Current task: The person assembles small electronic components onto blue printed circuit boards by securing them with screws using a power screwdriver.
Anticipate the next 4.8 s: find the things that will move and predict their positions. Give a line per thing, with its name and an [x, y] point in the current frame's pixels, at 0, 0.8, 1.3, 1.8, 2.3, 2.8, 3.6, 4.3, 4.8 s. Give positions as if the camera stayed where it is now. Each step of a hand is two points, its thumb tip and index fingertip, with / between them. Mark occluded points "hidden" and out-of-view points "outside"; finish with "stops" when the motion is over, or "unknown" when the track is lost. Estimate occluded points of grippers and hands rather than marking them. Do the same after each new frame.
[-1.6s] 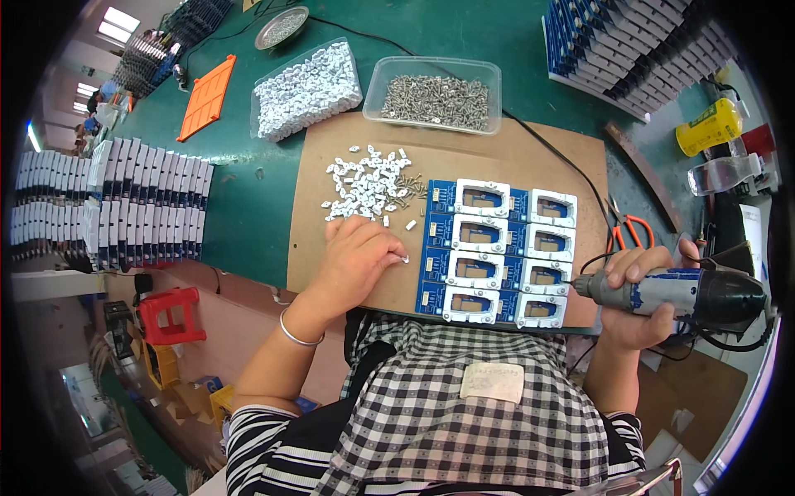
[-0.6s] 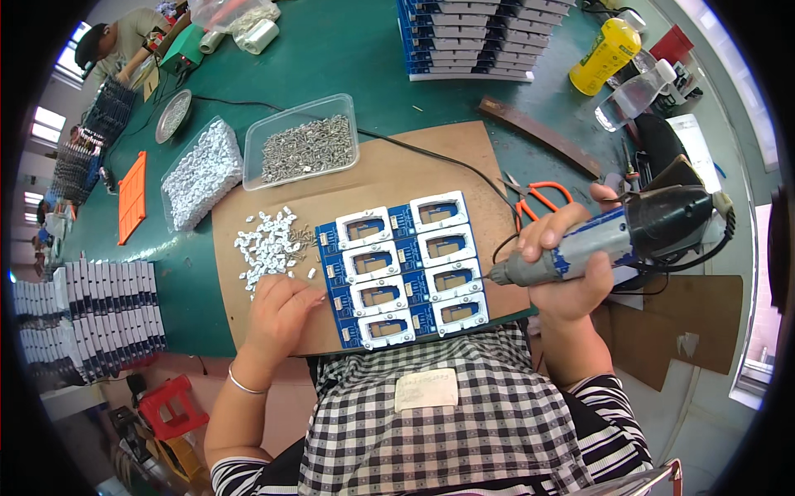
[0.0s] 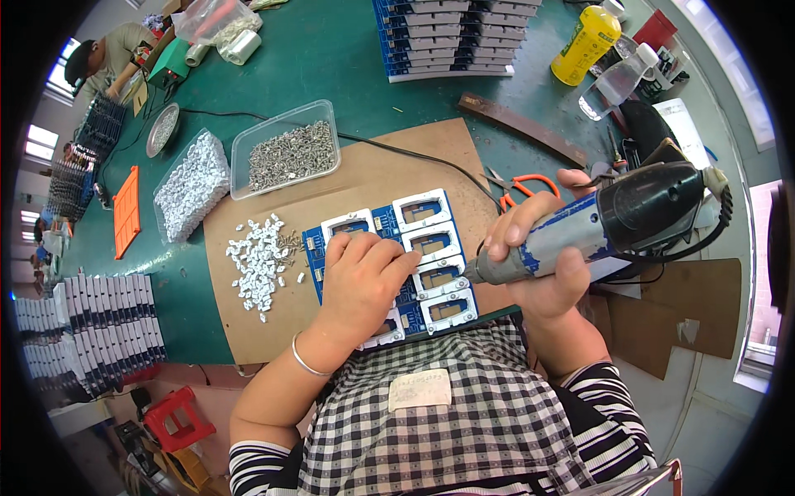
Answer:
power screwdriver: [590, 227] [540, 251] [529, 245] [498, 242] [491, 187] [548, 214] [556, 266] stops
small white plastic clip: [301, 278] [301, 278] [301, 278] [301, 278] [301, 278] [305, 289] [313, 307] stops
left hand: [405, 272]/[412, 258] [410, 264]/[405, 262] [410, 266]/[402, 261] [407, 271]/[405, 257] [415, 266]/[410, 260] [325, 271]/[318, 265] [312, 312]/[309, 309] [306, 318]/[301, 316] [308, 317]/[306, 313]
right hand: [570, 254]/[558, 165] [419, 277]/[423, 170] [411, 281]/[415, 171] [375, 314]/[389, 178] [382, 276]/[394, 180] [562, 246]/[529, 125] [575, 312]/[556, 176] [568, 307]/[556, 181] [561, 307]/[546, 185]

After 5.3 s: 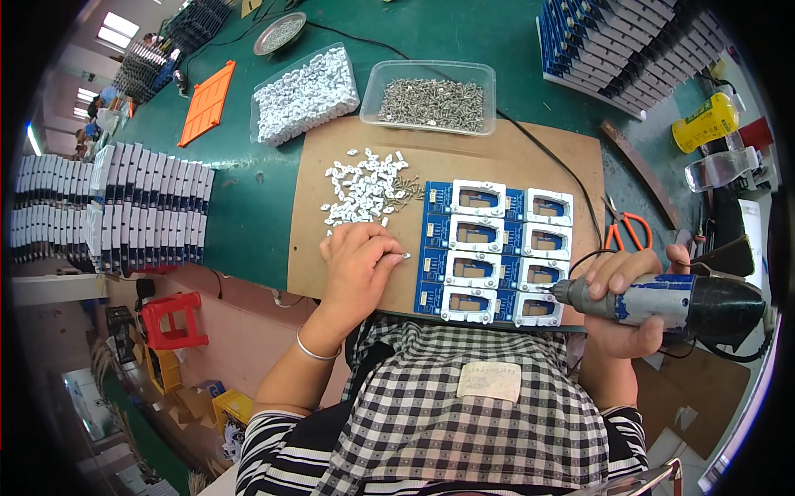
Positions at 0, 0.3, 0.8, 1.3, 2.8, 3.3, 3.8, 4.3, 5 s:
power screwdriver: [661, 301] [676, 301] [706, 295] [706, 300] [685, 235] [716, 233] [708, 250] [716, 238] [700, 222]
small white plastic clip: [406, 255] [413, 253] [425, 248] [571, 247] hidden hidden [525, 251] [541, 249] hidden
left hand: [396, 259]/[396, 253] [399, 256]/[403, 249] [404, 251]/[413, 245] [544, 252]/[559, 241] [546, 257]/[561, 238] [527, 249]/[560, 209] [502, 250]/[517, 241] [520, 250]/[528, 243] [520, 248]/[526, 241]
right hand: [661, 334]/[673, 232] [665, 328]/[671, 228] [724, 309]/[723, 246] [714, 312]/[714, 253] [600, 255]/[635, 182] [750, 273]/[692, 174] [756, 305]/[688, 186] [769, 273]/[704, 165] [766, 233]/[699, 150]

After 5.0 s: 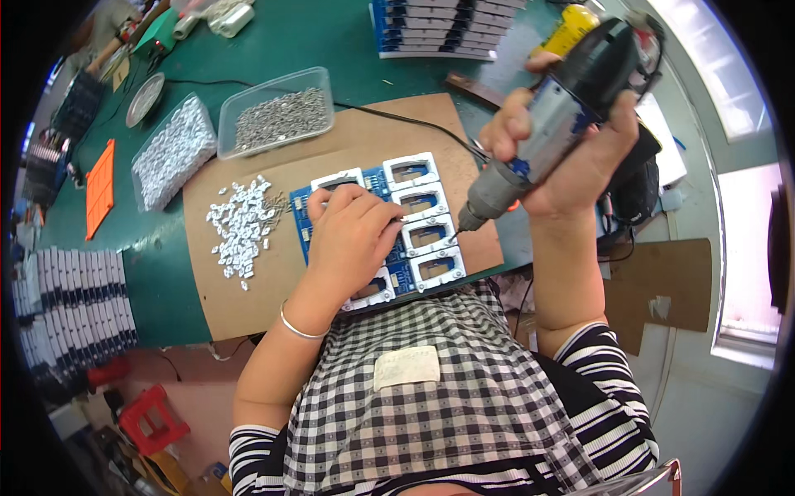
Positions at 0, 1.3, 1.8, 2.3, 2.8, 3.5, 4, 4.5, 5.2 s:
power screwdriver: [553, 124] [477, 110] [500, 137] [497, 138] [487, 130] [567, 149] [557, 166] [547, 180] [540, 181]
small white plastic clip: hidden hidden hidden hidden hidden hidden [275, 250] [306, 278] [309, 279]
left hand: [396, 226]/[398, 218] [393, 233]/[392, 228] [393, 234]/[393, 227] [391, 234]/[394, 224] [395, 234]/[393, 220] [269, 241]/[265, 233] [274, 255]/[269, 252] [284, 251]/[282, 245] [302, 285]/[302, 283]
right hand: [640, 100]/[527, 60] [422, 147]/[421, 108] [570, 175]/[415, 98] [419, 188]/[419, 96] [380, 209]/[396, 126] [679, 146]/[562, 72] [651, 141]/[546, 98] [637, 148]/[539, 110] [618, 144]/[527, 114]

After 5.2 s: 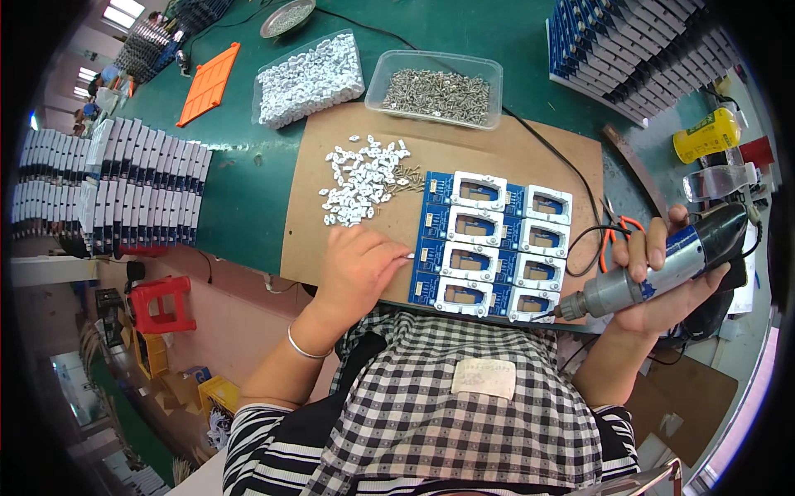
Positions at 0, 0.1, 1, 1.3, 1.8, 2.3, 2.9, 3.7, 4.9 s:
power screwdriver: [661, 267] [656, 266] [650, 269] [646, 268] [645, 265] [644, 261] [648, 237] [686, 238] [632, 157]
small white plastic clip: [411, 255] [411, 255] [404, 258] [404, 258] [403, 259] [407, 259] [438, 248] hidden hidden
left hand: [401, 258]/[402, 256] [402, 256]/[404, 254] [394, 262]/[393, 258] [393, 263]/[393, 262] [390, 264]/[393, 260] [395, 261]/[400, 258] [425, 252]/[429, 248] [512, 217]/[520, 211] [508, 219]/[523, 193]
right hand: [728, 266]/[677, 203] [726, 263]/[672, 201] [722, 268]/[667, 202] [717, 268]/[659, 203] [715, 266]/[656, 204] [713, 258]/[654, 201] [695, 223]/[665, 187] [710, 245]/[685, 182] [535, 188]/[572, 127]

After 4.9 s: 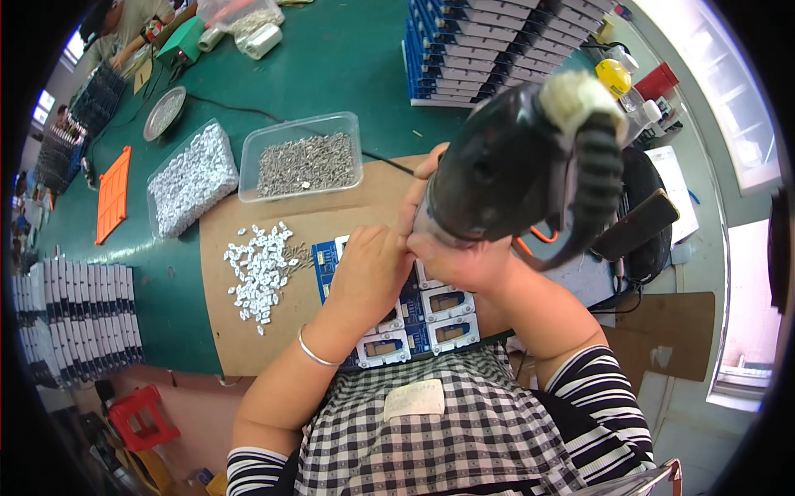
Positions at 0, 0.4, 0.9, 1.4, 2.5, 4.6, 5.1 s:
power screwdriver: [503, 167] [513, 177] [570, 228] [570, 240] [568, 248] [622, 243] [603, 210]
small white plastic clip: hidden hidden [288, 276] [310, 309] stops
small white plastic clip: hidden hidden hidden [283, 273] [307, 315] [444, 254] hidden
left hand: [407, 256]/[413, 228] [419, 249]/[423, 227] [292, 278]/[288, 277] [279, 278]/[276, 274] [285, 290]/[282, 289] [435, 258]/[440, 250] [436, 257]/[435, 248]
right hand: [407, 236]/[429, 162] [510, 188]/[490, 117] [608, 223]/[573, 162] [609, 236]/[570, 175] [606, 243]/[571, 182] [628, 251]/[610, 188] [535, 241]/[541, 155]

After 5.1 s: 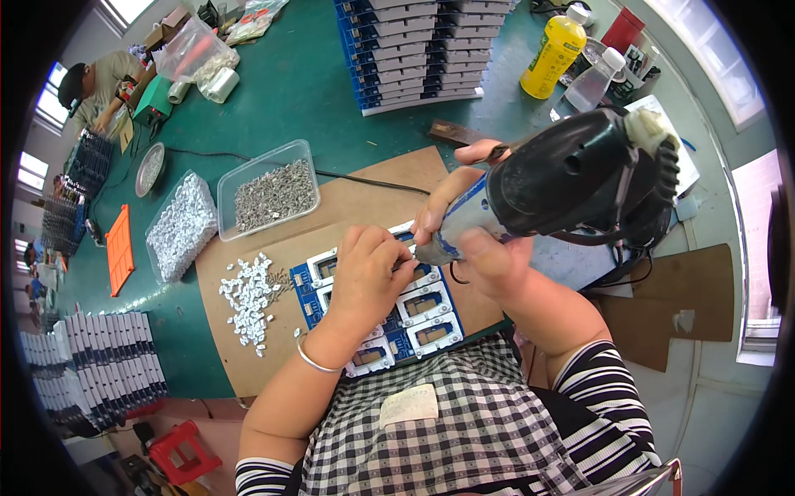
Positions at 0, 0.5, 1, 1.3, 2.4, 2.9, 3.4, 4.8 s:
power screwdriver: [540, 186] [505, 196] [508, 191] [532, 223] [539, 251] [550, 258] [533, 260] [595, 217]
small white plastic clip: hidden hidden [278, 313] [278, 312] [308, 344] [308, 344] [309, 345] [393, 237]
left hand: [408, 265]/[403, 257] [409, 262]/[402, 254] [389, 275]/[382, 262] [277, 313]/[275, 309] [286, 281]/[288, 280] [276, 302]/[274, 297] [305, 349]/[303, 345] [384, 241]/[382, 232]
right hand: [457, 240]/[461, 144] [397, 263]/[413, 182] [527, 189]/[491, 130] [569, 221]/[522, 144] [573, 260]/[533, 172] [578, 267]/[540, 182] [568, 268]/[526, 180] [615, 225]/[583, 164]

